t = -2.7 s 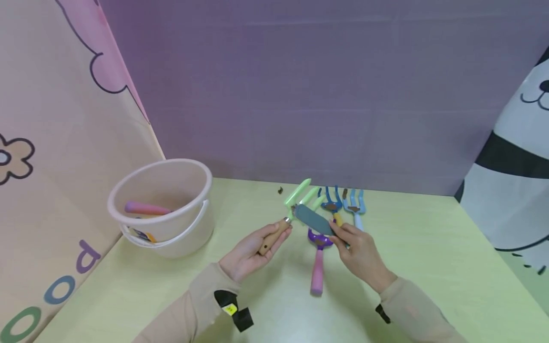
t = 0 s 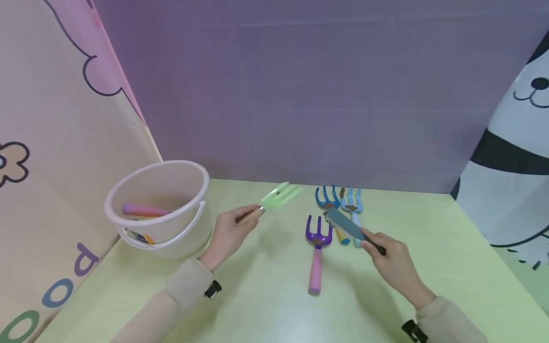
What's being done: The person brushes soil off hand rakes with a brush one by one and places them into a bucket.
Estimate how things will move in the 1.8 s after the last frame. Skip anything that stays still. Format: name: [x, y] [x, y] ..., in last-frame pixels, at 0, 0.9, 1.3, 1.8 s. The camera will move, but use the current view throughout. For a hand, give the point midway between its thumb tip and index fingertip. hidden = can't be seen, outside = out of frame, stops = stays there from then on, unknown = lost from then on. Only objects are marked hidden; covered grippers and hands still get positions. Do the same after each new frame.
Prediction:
green hand rake with wooden handle: [264, 207] [261, 221] [228, 198] [152, 164]
left hand: [261, 212] [258, 227] [223, 206] [153, 166]

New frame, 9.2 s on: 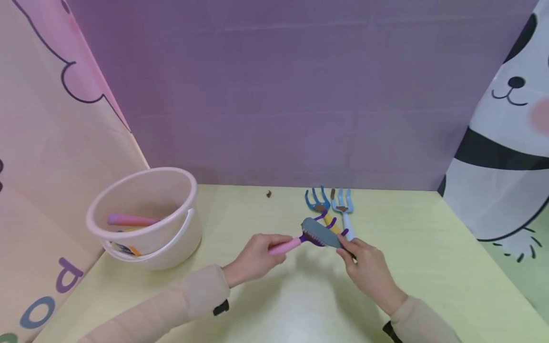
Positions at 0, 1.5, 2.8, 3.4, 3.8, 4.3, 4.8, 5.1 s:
gray-blue brush with black handle: [329, 237] [336, 235] [351, 232] [348, 236] [339, 226] [319, 215] [313, 221] [318, 220]
purple hand rake with pink handle: [297, 242] [295, 240] [269, 214] [271, 222] [275, 222] [283, 220] [277, 215] [278, 216]
left hand: [291, 248] [288, 246] [264, 219] [263, 225] [267, 226] [276, 222] [272, 219] [272, 220]
right hand: [338, 243] [343, 240] [359, 238] [355, 241] [344, 232] [326, 221] stops

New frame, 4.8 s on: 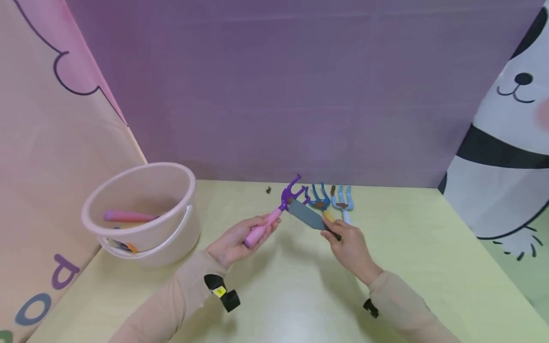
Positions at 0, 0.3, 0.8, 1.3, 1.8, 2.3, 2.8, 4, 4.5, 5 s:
gray-blue brush with black handle: [313, 219] [318, 218] [322, 216] [330, 217] [346, 219] [353, 222] [355, 222] [348, 221] stops
purple hand rake with pink handle: [277, 212] [277, 214] [279, 216] [272, 213] [265, 208] [262, 218] [248, 206] hidden hidden hidden
left hand: [272, 216] [271, 217] [272, 220] [268, 217] [262, 214] [258, 224] [242, 210] unknown
right hand: [323, 225] [326, 223] [330, 223] [337, 224] [352, 225] [359, 229] [362, 229] [354, 228] stops

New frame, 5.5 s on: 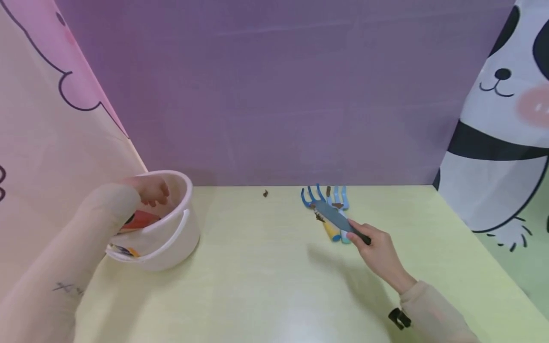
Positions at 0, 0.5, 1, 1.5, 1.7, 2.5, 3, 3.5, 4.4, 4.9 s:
gray-blue brush with black handle: [341, 221] [345, 219] [351, 217] [366, 218] [370, 216] [379, 220] stops
blue hand rake with yellow handle: [318, 213] [318, 213] [318, 213] [318, 213] [318, 213] [317, 210] [317, 211] [315, 211] [305, 203] [291, 195]
left hand: [170, 198] [192, 173] [238, 194] [300, 220] [313, 215] [325, 215] [323, 217] [320, 214] [306, 206] [291, 201]
right hand: [348, 228] [351, 225] [358, 223] [372, 224] [376, 223] [385, 226] stops

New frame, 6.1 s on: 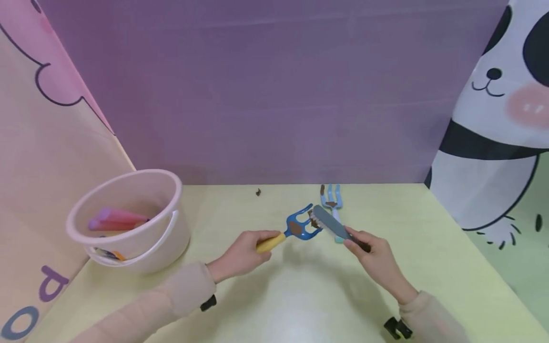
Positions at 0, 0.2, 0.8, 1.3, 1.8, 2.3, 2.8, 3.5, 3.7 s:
gray-blue brush with black handle: [340, 229] [331, 232] [321, 233] [320, 224] [324, 222] [330, 222] [338, 223] stops
blue hand rake with yellow handle: [285, 234] [287, 235] [288, 234] [286, 230] [285, 229] [279, 221] [265, 201] [252, 206] [252, 206]
left hand: [278, 242] [280, 243] [281, 241] [278, 237] [279, 235] [275, 228] [260, 208] [248, 210] [248, 211]
right hand: [345, 234] [338, 237] [330, 234] [328, 230] [330, 229] [335, 228] [344, 230] stops

